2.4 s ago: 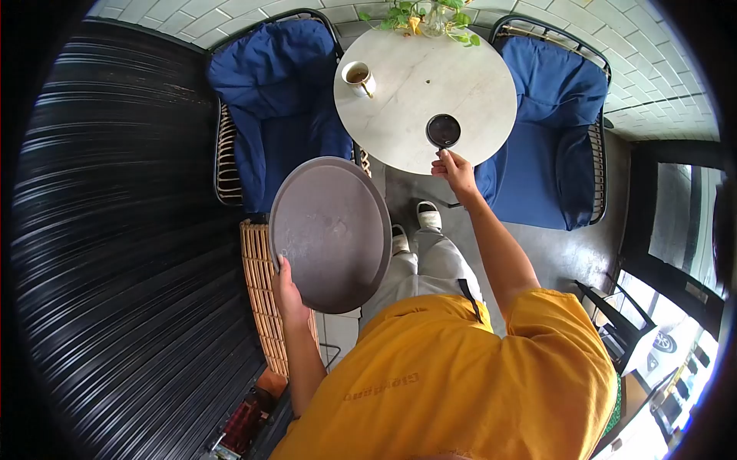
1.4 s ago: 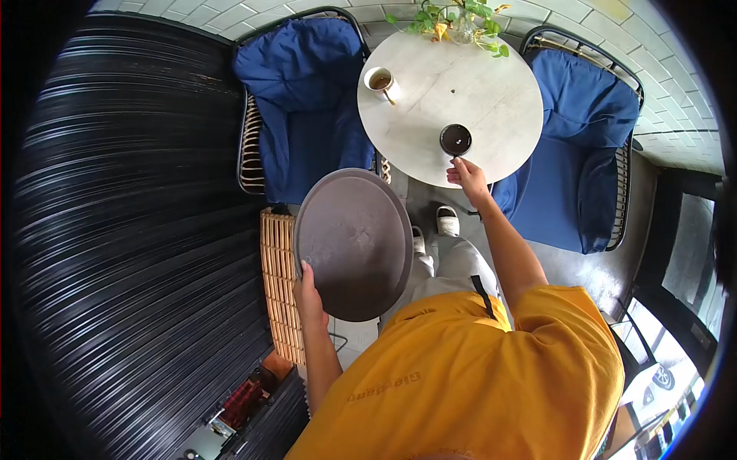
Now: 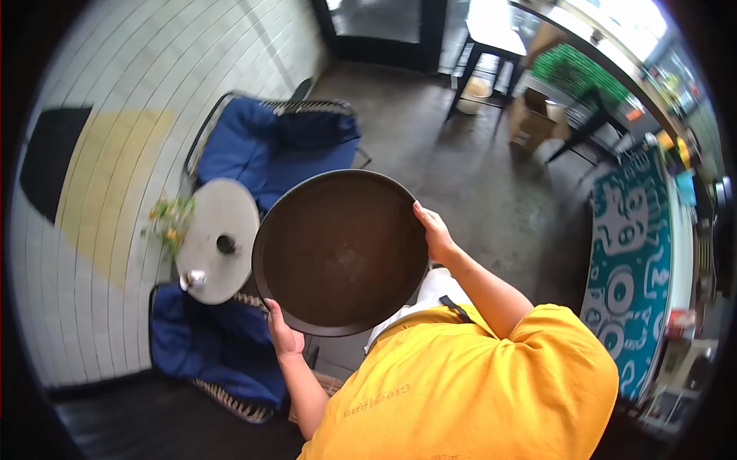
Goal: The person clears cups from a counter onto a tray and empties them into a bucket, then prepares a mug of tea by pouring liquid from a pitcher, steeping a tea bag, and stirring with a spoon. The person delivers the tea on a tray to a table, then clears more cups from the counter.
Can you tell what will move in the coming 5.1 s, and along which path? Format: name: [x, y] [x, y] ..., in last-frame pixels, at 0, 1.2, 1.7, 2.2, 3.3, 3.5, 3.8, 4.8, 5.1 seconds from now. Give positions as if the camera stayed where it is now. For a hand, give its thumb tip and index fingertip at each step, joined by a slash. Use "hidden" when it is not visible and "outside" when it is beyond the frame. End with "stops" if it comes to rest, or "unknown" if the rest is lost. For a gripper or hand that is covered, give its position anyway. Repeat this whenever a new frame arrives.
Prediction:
round brown serving tray: [341, 253] [658, 208] [652, 143] [640, 115] [612, 110] [591, 103] [571, 105] [505, 107] [504, 108]
teal cup with white interior: hidden hidden [651, 78] [651, 78] [638, 71] [613, 74] [573, 81] [489, 71] [491, 78]
left hand: [268, 300]/[281, 284] [642, 172]/[638, 180] [640, 114]/[638, 121] [639, 111]/[634, 112] [618, 118]/[611, 118] [597, 114]/[589, 115] [584, 117]/[572, 119] [519, 96]/[510, 110] [519, 102]/[510, 112]
right hand: [418, 203]/[401, 211] [674, 243]/[671, 245] [682, 169]/[676, 164] [658, 94]/[657, 94] [636, 74]/[636, 67] [613, 78]/[611, 69] [574, 85]/[570, 76] [488, 67]/[483, 67] [490, 72]/[489, 75]

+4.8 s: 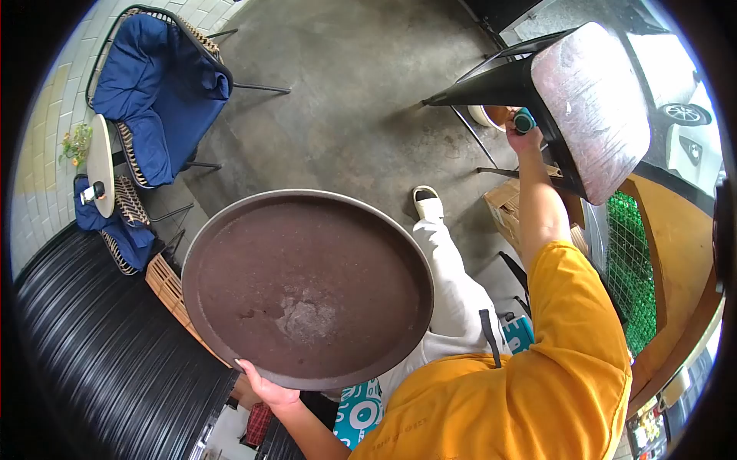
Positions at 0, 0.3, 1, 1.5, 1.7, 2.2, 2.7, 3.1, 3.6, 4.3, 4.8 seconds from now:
round brown serving tray: [307, 289] [300, 291] [363, 402] [472, 448] [503, 450] outside [554, 456] [543, 458] outside [373, 410] [374, 315]
teal cup with white interior: [523, 121] [508, 134] outside outside outside [561, 457] [571, 451] [567, 450] [521, 455] [404, 389] [398, 313]
teal cup with white interior: [612, 436] [612, 436] [612, 436] [612, 436] [612, 436] [612, 436] [615, 434] [614, 458] outside [518, 323] [516, 137]
left hand: [237, 362]/[250, 333] [238, 359]/[247, 333] [279, 412]/[299, 395] outside/[433, 450] outside/[480, 458] outside outside outside outside [297, 445]/[303, 423] [293, 372]/[304, 346]
right hand: [529, 114]/[518, 106] [515, 127]/[512, 126] outside outside outside [601, 457]/[598, 454] [618, 429]/[617, 433] [614, 456]/[616, 457] outside [497, 332]/[529, 313] [510, 129]/[517, 131]

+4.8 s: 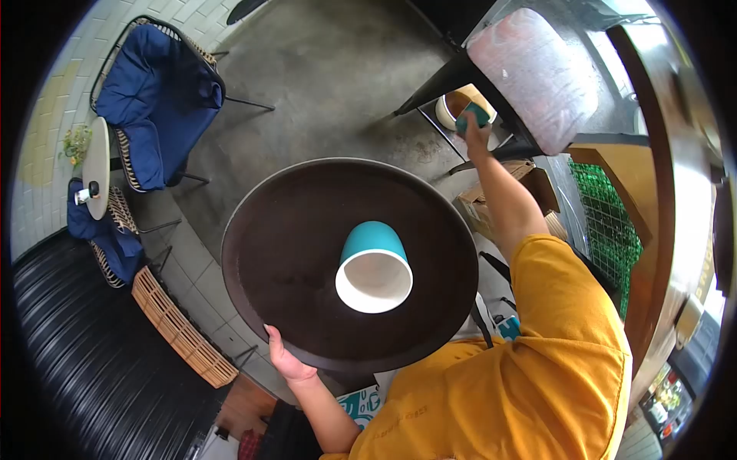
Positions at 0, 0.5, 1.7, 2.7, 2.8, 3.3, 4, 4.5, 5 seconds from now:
round brown serving tray: [350, 264] [326, 241] [269, 340] [246, 399] [235, 413] [201, 442] [199, 456] outside outside
teal cup with white interior: [374, 268] [338, 241] [241, 277] [202, 360] [189, 382] [163, 428] [174, 447] outside outside
teal cup with white interior: [472, 118] [476, 111] [253, 419] [257, 422] [249, 432] [214, 450] outside outside outside
left hand: [268, 325]/[281, 300] [253, 305]/[264, 282] [217, 377]/[228, 353] [226, 420]/[227, 405] [223, 433]/[222, 421] outside/[213, 456] outside outside outside
right hand: [465, 110]/[474, 114] [487, 101]/[478, 98] [272, 428]/[232, 412] [179, 336]/[170, 296] [167, 357]/[162, 324] [148, 406]/[143, 388] [159, 434]/[160, 428] outside outside

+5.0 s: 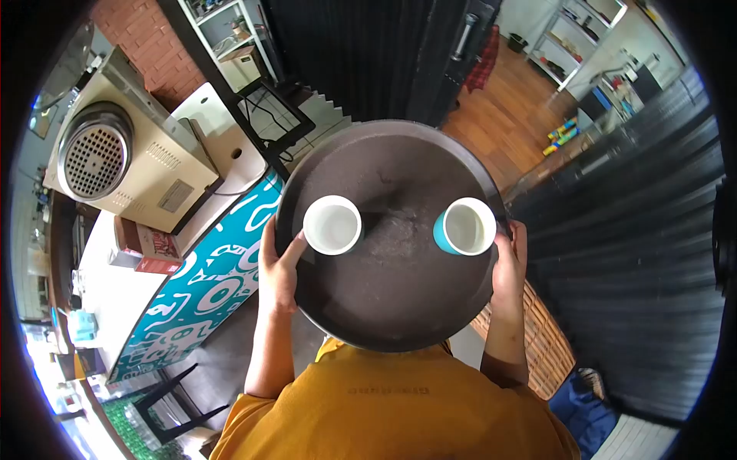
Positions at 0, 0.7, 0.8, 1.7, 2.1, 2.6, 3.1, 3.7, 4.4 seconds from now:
round brown serving tray: [390, 235] [333, 58] [317, 49] [252, 26] [241, 19] [218, 16] [189, 26] [125, 86] [89, 138]
teal cup with white interior: [465, 227] [369, 37] [351, 29] [264, 20] [254, 9] [231, 2] [195, 17] [128, 76] [85, 141]
teal cup with white interior: [333, 225] [291, 74] [281, 66] [231, 37] [222, 31] [203, 29] [176, 38] [120, 97] [89, 142]
left hand: [303, 234]/[283, 213] [274, 82]/[258, 86] [265, 70]/[250, 76] [226, 47]/[215, 59] [217, 38]/[208, 47] [197, 35]/[189, 43] [174, 40]/[168, 50] [117, 97]/[115, 109] [90, 138]/[91, 149]
right hand: [499, 227]/[500, 220] [384, 24]/[386, 27] [364, 16]/[364, 18] [266, 0]/[265, 3] outside outside [196, 8]/[195, 11] [127, 70]/[125, 74] [80, 135]/[79, 142]

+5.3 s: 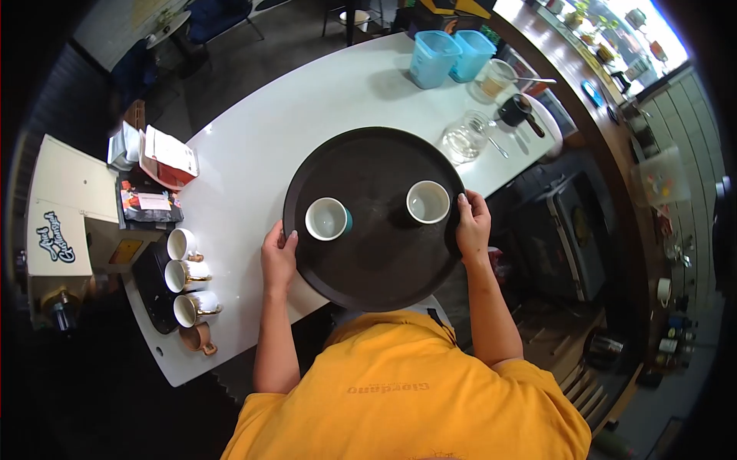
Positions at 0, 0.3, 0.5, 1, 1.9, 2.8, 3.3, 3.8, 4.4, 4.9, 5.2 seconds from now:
round brown serving tray: [374, 219] [363, 193] [358, 187] [356, 182] [349, 183] [349, 183] [349, 183] [349, 183] [349, 183] [350, 184] [355, 186]
teal cup with white interior: [427, 204] [401, 166] [389, 157] [385, 150] [378, 146] [204, 205] [191, 212] stops
teal cup with white interior: [328, 219] [320, 200] [317, 200] [317, 197] [291, 233] [223, 347] [219, 344] [217, 338] stops
left hand: [294, 230]/[289, 217] [294, 222]/[286, 215] [295, 225]/[284, 219] [296, 223]/[284, 218] [314, 226]/[282, 224] [231, 336]/[214, 341] [229, 334]/[211, 339] [227, 331]/[209, 345] [227, 329]/[201, 344] [312, 226]/[287, 226] [303, 222]/[290, 229]
right hand: [462, 196]/[459, 192] [435, 155]/[435, 150] [423, 143]/[422, 137] [411, 138]/[411, 129] [373, 162]/[376, 130] [200, 228]/[196, 199] [189, 235]/[183, 206] [190, 235]/[183, 203] [246, 190]/[240, 161] [392, 150]/[403, 122] [400, 150]/[405, 122]

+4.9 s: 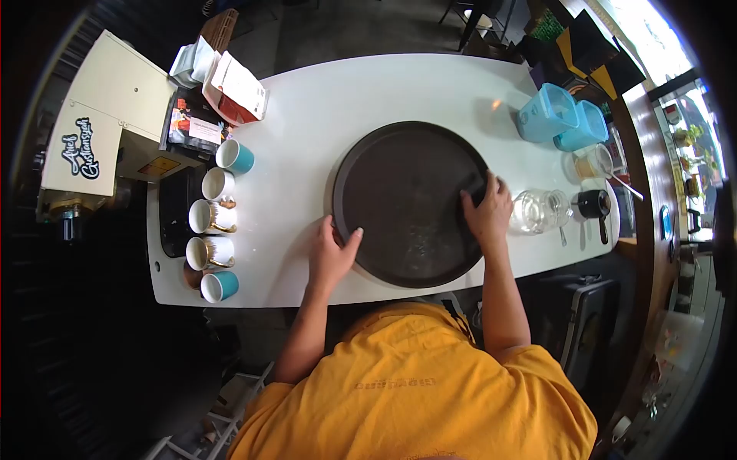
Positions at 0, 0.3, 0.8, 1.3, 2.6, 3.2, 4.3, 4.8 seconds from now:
round brown serving tray: [412, 204] [417, 211] [346, 343] outside outside outside stops
left hand: [358, 232]/[333, 218] [351, 228]/[335, 225] [323, 420]/[298, 414] outside outside outside [465, 446]/[463, 441] [555, 355]/[549, 354]
right hand: [468, 193]/[493, 170] [477, 198]/[496, 173] [437, 293]/[439, 253] [324, 458]/[318, 450] outside outside outside [525, 431]/[527, 426]

